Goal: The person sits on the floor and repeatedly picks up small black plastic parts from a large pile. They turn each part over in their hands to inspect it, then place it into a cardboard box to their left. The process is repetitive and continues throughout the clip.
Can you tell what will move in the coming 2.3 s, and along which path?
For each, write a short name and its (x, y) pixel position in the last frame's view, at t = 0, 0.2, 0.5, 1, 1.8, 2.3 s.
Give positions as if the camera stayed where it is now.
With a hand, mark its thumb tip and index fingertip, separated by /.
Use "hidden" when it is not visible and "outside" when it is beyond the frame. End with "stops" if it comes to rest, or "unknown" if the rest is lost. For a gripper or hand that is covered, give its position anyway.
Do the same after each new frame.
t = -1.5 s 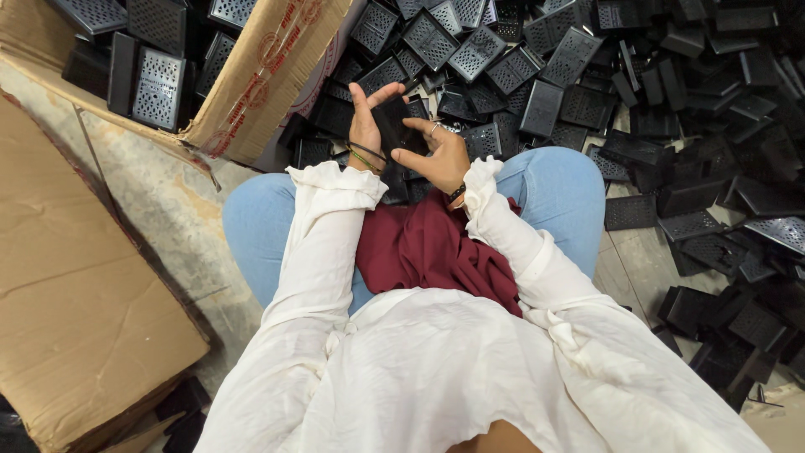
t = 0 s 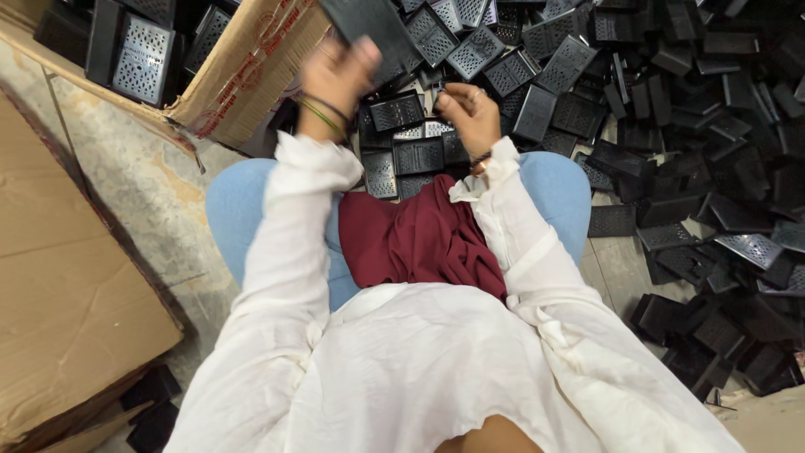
black perforated plastic tray: (396, 112) (396, 112) (386, 96) (376, 131) (377, 121) (390, 123)
small black plastic part: hidden hidden hidden hidden (402, 102) (402, 129)
left hand: (370, 42)/(357, 59) outside (384, 90)/(350, 82) (373, 89)/(361, 72) (341, 66)/(386, 68) (377, 77)/(391, 66)
right hand: (440, 101)/(441, 89) (415, 119)/(411, 106) (390, 125)/(389, 117) (467, 115)/(477, 98) (396, 133)/(408, 108) (381, 150)/(394, 114)

